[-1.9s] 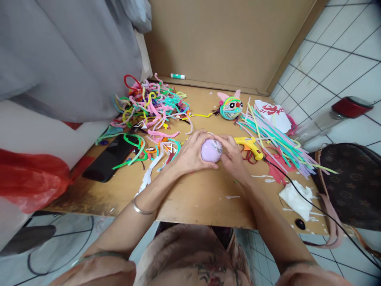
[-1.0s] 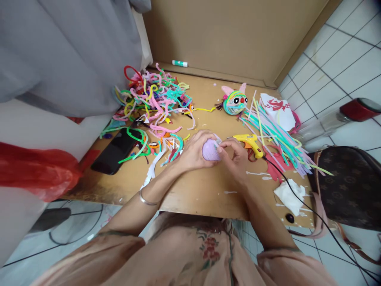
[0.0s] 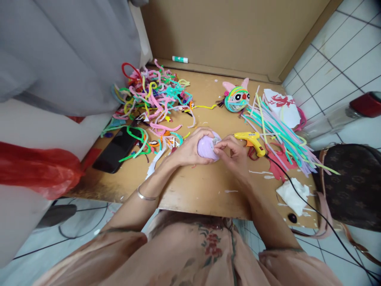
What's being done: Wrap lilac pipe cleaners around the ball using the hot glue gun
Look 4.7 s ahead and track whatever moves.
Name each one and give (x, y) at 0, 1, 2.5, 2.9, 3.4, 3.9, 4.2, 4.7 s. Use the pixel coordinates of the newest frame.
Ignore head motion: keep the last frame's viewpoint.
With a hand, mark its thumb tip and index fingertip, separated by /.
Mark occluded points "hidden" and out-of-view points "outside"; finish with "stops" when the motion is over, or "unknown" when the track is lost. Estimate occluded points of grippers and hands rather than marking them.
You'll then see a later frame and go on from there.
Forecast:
yellow hot glue gun: (252, 141) (250, 138) (240, 129) (240, 130) (241, 129) (239, 129) (241, 129) (243, 128)
right hand: (214, 149)/(215, 151) (254, 132)/(257, 133) (236, 139)/(244, 132) stops

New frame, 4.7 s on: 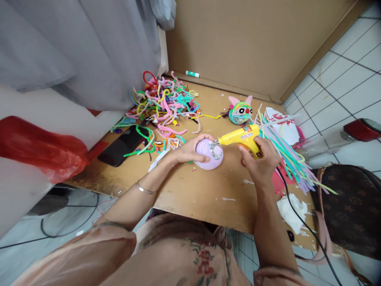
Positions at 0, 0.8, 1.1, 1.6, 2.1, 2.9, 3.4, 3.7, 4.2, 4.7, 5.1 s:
yellow hot glue gun: (244, 137) (248, 148) (252, 152) stops
left hand: (209, 162)/(212, 143) (210, 164)/(214, 145) (211, 164)/(214, 146) (210, 163)/(214, 145) (209, 164)/(215, 145) (208, 163)/(217, 146) (207, 165)/(218, 147) (208, 165)/(218, 147) (211, 152)/(219, 146) (210, 153)/(218, 146) (209, 150)/(216, 145)
right hand: (239, 147)/(248, 141) (245, 143)/(245, 142) (216, 148)/(214, 150) (217, 150)/(215, 153) (215, 153)/(214, 156) (214, 154)/(214, 151) (214, 155)/(212, 151) (213, 155)/(212, 152) (213, 155)/(213, 152) (213, 154)/(212, 151) (213, 153)/(214, 146)

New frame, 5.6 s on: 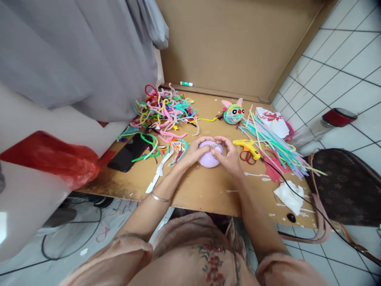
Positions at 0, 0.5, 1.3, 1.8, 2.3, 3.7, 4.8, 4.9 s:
left hand: (210, 149)/(215, 143) (211, 150)/(216, 143) (213, 152)/(215, 137) (217, 152)/(217, 138) (217, 153)/(217, 138) (215, 154)/(216, 141) (212, 156)/(212, 142) (211, 155)/(212, 142)
right hand: (212, 150)/(215, 140) (221, 148)/(218, 144) (212, 153)/(204, 147) (215, 150)/(206, 144) (217, 149)/(208, 145) (222, 154)/(217, 144) (217, 156)/(214, 144) (214, 157)/(213, 145)

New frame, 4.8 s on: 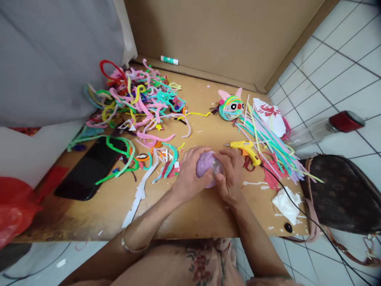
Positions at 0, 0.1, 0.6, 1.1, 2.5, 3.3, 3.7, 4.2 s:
left hand: (209, 169)/(210, 151) (208, 168)/(209, 150) (206, 168)/(204, 147) stops
right hand: (218, 174)/(213, 155) (214, 176)/(211, 156) (211, 172)/(210, 155) (202, 181)/(209, 156) stops

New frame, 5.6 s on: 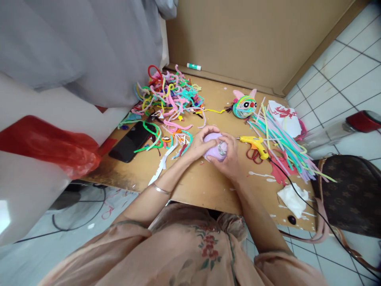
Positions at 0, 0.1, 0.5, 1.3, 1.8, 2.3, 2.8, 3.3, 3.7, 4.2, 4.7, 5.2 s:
clear ball wrapped in lilac pipe cleaners: (215, 147) (215, 147) (215, 148) (216, 148) (214, 147) (215, 149) (218, 148) (227, 149) (229, 153) (217, 139) (225, 139) (228, 137)
left hand: (219, 143)/(218, 133) (218, 143)/(218, 136) (214, 140)/(218, 138) (216, 142)/(221, 137) (215, 143)/(218, 134) (218, 149)/(221, 139) (223, 154)/(225, 139) (220, 147)/(219, 131) (229, 156)/(228, 134) (225, 147)/(214, 125) (201, 123)/(213, 121) (200, 123)/(212, 124)
right hand: (207, 156)/(217, 139) (207, 156)/(218, 139) (207, 156)/(218, 139) (218, 150)/(218, 141) (220, 151)/(227, 134) (221, 146)/(223, 137) (224, 149)/(226, 134) (246, 138)/(234, 134) (246, 136)/(224, 134) (229, 145)/(233, 131) (237, 142)/(234, 131) (241, 139)/(236, 132)

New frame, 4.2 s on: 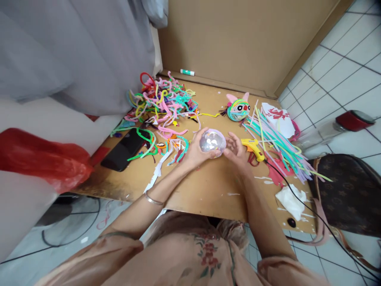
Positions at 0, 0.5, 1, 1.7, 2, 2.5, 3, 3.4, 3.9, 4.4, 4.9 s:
clear ball wrapped in lilac pipe cleaners: (213, 143) (221, 142) (223, 140) (219, 142) (215, 147) (214, 152) (210, 148) (212, 154) (213, 154) stops
left hand: (220, 151)/(209, 129) (195, 128)/(208, 125) (195, 128)/(207, 128) unknown
right hand: (224, 149)/(228, 134) (232, 145)/(229, 134) (236, 142)/(231, 135) (221, 153)/(230, 135) (212, 161)/(224, 143) (227, 150)/(224, 141) (220, 152)/(219, 140) (220, 157)/(219, 142) (226, 158)/(218, 139) (222, 157)/(219, 138) (274, 114)/(265, 110)

